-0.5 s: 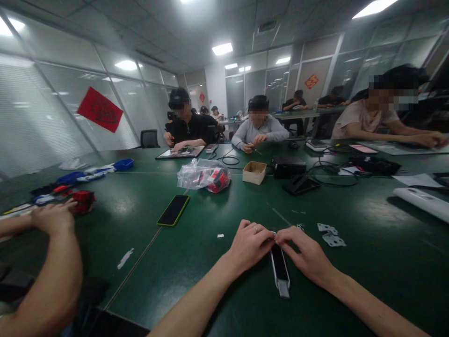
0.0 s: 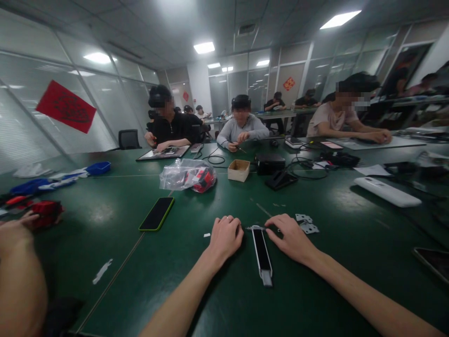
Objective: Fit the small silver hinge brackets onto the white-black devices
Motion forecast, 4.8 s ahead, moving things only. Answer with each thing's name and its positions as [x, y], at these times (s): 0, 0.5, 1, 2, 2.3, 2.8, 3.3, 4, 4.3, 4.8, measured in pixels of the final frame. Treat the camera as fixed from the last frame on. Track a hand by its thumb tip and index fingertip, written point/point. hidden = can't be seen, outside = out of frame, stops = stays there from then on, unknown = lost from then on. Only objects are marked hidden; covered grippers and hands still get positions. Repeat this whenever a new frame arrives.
left hand: [240, 226]/[240, 229] [244, 228]/[245, 232] [243, 230]/[245, 235] [245, 229]/[245, 232] [244, 229]/[244, 232] [246, 229]/[245, 230] [246, 230]/[246, 231] [250, 233]/[248, 232] [251, 232]/[252, 231] [252, 235]/[253, 232]

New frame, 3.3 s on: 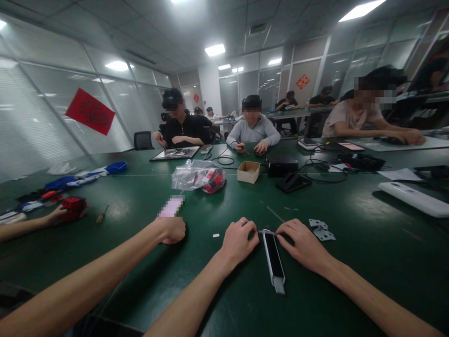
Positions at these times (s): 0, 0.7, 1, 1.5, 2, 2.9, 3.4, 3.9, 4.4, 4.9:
right hand: [279, 234]/[276, 236] [279, 237]/[275, 238] [279, 236]/[275, 237] [278, 236]/[275, 237] [279, 236]/[276, 237] [309, 223]/[306, 217] [311, 223]/[309, 220] [323, 217]/[319, 217] [308, 220]/[304, 217] [298, 221]/[292, 221]

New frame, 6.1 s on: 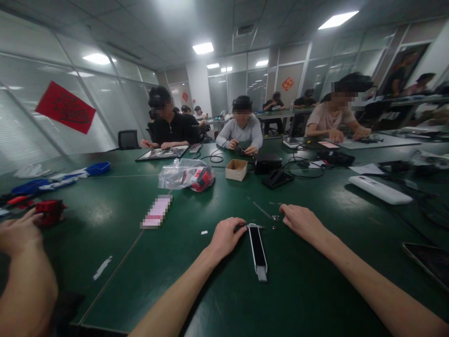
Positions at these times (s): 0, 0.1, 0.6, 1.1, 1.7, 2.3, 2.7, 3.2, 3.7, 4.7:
right hand: [287, 216]/[281, 214] [285, 216]/[280, 214] [266, 227]/[261, 224] [264, 226]/[260, 224] [263, 227]/[260, 227] stops

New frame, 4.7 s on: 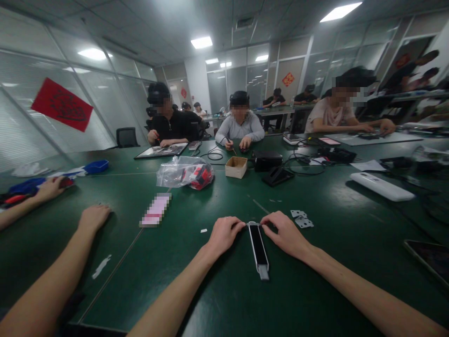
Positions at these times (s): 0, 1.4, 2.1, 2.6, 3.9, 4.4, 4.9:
left hand: [244, 223]/[245, 228] [244, 222]/[244, 229] [196, 205]/[203, 207] [246, 226]/[248, 225] [243, 226]/[246, 223] stops
right hand: [263, 225]/[261, 226] [264, 226]/[261, 227] [264, 225]/[262, 227] [264, 225]/[262, 226] [285, 214]/[278, 209] [282, 216]/[278, 216] [279, 216]/[278, 217]

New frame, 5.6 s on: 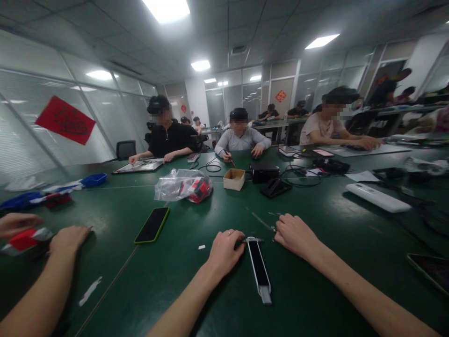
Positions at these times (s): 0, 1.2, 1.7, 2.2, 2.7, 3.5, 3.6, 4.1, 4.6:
left hand: [243, 243]/[246, 238] [255, 245]/[256, 244] [253, 245]/[256, 241] [240, 240]/[242, 239] [245, 240]/[247, 240] [246, 241]/[246, 235] stops
right hand: [276, 230]/[279, 232] [261, 242]/[259, 246] [259, 242]/[258, 247] [265, 236]/[262, 238] [264, 237]/[260, 239] [283, 227]/[274, 221] [284, 225]/[275, 220] [303, 218]/[296, 213] [303, 228]/[299, 229]

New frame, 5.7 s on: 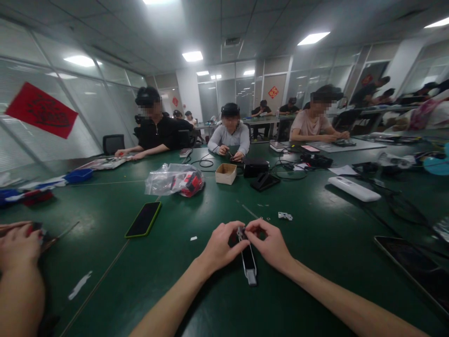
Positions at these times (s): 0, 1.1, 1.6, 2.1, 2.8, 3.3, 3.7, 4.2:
silver hinge bracket: [240, 234] [227, 233] stops
left hand: [247, 243]/[245, 228] [227, 230]/[229, 231] stops
right hand: [246, 231]/[246, 231] [253, 230]/[250, 231] [254, 230]/[250, 232] [254, 230]/[249, 232] [270, 216]/[266, 215] [262, 219]/[263, 220] [288, 213]/[281, 206] [285, 223]/[279, 216]

